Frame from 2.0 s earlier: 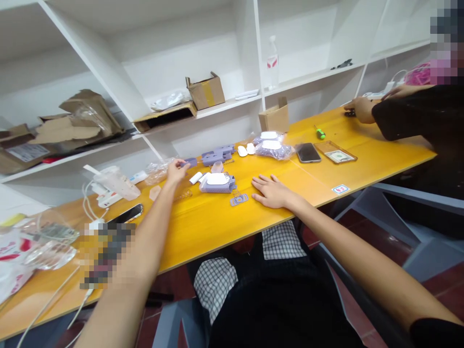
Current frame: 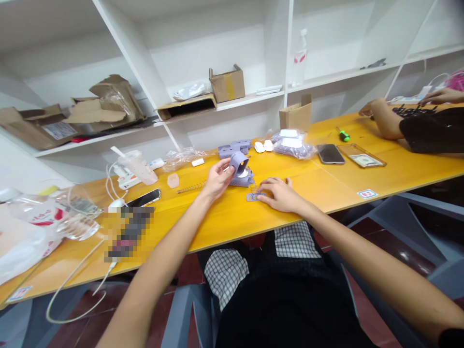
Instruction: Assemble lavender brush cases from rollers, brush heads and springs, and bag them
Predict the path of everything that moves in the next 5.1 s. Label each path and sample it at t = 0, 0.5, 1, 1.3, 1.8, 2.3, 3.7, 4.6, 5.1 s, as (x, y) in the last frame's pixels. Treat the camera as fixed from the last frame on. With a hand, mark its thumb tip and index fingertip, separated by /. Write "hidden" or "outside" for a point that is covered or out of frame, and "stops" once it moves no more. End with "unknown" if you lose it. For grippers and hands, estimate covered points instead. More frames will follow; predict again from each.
metal spring with lavender plate: (254, 196) (254, 196) (254, 196) (254, 196) (254, 196) (254, 196) (254, 196) (262, 205) (263, 206)
left hand: (235, 169)/(234, 160) (237, 166)/(235, 162) (234, 163)/(232, 163) (229, 162)/(227, 162) (232, 163)/(232, 164) (234, 164)/(234, 164) (241, 169)/(237, 166) (237, 163)/(234, 167) (240, 167)/(238, 170)

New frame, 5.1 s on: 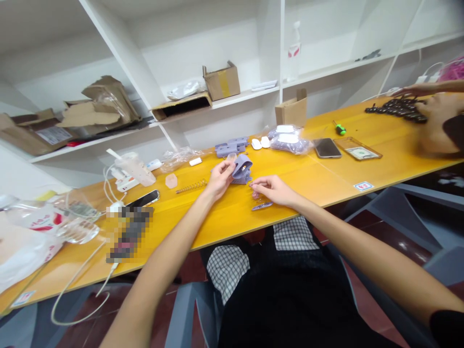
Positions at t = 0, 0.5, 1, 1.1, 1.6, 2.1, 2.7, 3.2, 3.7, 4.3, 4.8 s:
lavender end cap: (242, 165) (248, 173) (247, 171) (250, 172) (258, 168) (263, 163) (265, 167) (274, 163) (283, 169) (288, 166) (292, 159)
metal spring with lavender plate: (260, 202) (261, 202) (257, 194) (264, 197) (275, 193) (270, 188) (268, 192) (267, 193) (269, 193) (261, 170) (263, 165)
left hand: (236, 164)/(234, 167) (244, 175)/(245, 170) (245, 179)/(242, 166) (249, 183)/(246, 169) (250, 180)/(244, 168) (254, 183)/(250, 174) (261, 202)/(264, 200) (260, 199)/(263, 198) (232, 183)/(234, 163) (234, 191)/(232, 166) (230, 193)/(229, 170)
right hand: (249, 188)/(250, 190) (250, 189)/(250, 191) (253, 188)/(252, 170) (255, 185)/(257, 161) (263, 172)/(265, 159) (267, 167)/(268, 154) (270, 173)/(266, 162) (278, 171)/(266, 159) (285, 172)/(291, 166) (287, 168)/(285, 154) (290, 161)/(291, 149)

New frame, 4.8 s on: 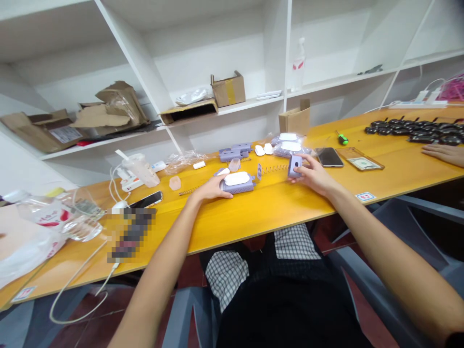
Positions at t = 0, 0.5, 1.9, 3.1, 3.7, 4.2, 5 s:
lavender end cap: (295, 166) (289, 176) (287, 175) (275, 181) stops
lavender case body with white oval lid: (238, 183) (238, 184) (239, 185) (251, 185) stops
metal spring with lavender plate: (266, 171) (263, 179) (265, 181) hidden hidden hidden hidden
left hand: (233, 197)/(232, 175) (232, 198)/(230, 175) (234, 199)/(233, 175) (247, 200)/(245, 177) stops
right hand: (293, 169)/(294, 156) (288, 176)/(286, 167) (285, 178)/(283, 166) (274, 182)/(271, 171) stops

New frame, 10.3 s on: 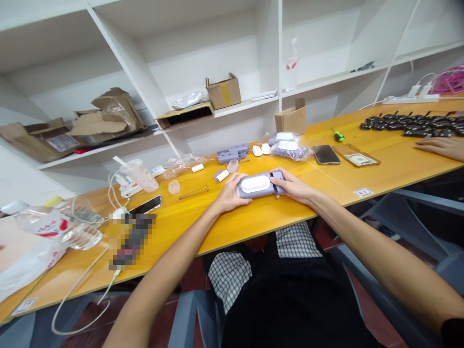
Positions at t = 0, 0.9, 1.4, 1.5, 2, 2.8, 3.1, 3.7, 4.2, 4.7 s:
lavender end cap: (278, 183) (276, 186) (274, 188) (274, 187) (269, 182) (272, 175) (272, 175) (272, 175) (277, 172) (299, 160)
lavender case body with white oval lid: (255, 186) (254, 189) (253, 190) (254, 190) (252, 183) (254, 175) (254, 175) (254, 175) (261, 174) (283, 161)
left hand: (251, 201)/(250, 177) (251, 205)/(251, 180) (250, 205)/(250, 181) (250, 205)/(250, 182) (250, 195)/(245, 175) (238, 190)/(237, 181) (237, 192)/(234, 183) (237, 194)/(234, 184) (238, 194)/(240, 182) (238, 194)/(240, 185)
right hand: (268, 179)/(270, 175) (270, 202)/(263, 177) (269, 204)/(260, 177) (268, 204)/(260, 177) (267, 189)/(264, 171) (278, 184)/(279, 174) (278, 184)/(280, 174) (278, 184)/(278, 173) (271, 190)/(263, 174) (285, 177)/(283, 163)

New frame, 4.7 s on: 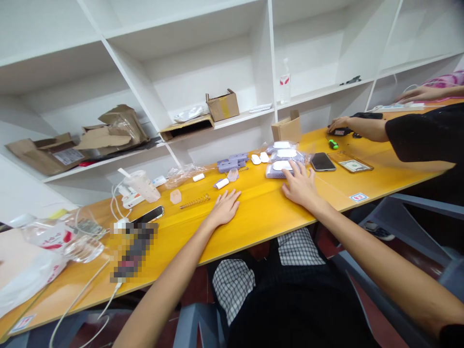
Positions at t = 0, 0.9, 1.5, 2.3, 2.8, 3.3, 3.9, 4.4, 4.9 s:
lavender end cap: (297, 167) (305, 162) stops
lavender case body with white oval lid: (281, 169) (289, 162) stops
lavender case shell with keyhole slot: (232, 165) (232, 165) (232, 165) (232, 165) (231, 166) (230, 161) (241, 167) (262, 191) (257, 193)
left hand: (239, 203)/(241, 193) (239, 203)/(241, 194) (244, 191)/(243, 184) (247, 192)/(246, 184) (247, 192)/(247, 185) (247, 190)/(251, 184) (236, 182)/(226, 164) (261, 201)/(260, 186) (257, 202)/(255, 186)
right hand: (284, 184)/(282, 171) (254, 200)/(253, 188) (246, 190)/(243, 183) (248, 176)/(243, 170) (239, 167)/(239, 163) (238, 162)/(240, 159) (253, 161)/(253, 160) (249, 178)/(248, 176) (261, 196)/(256, 185)

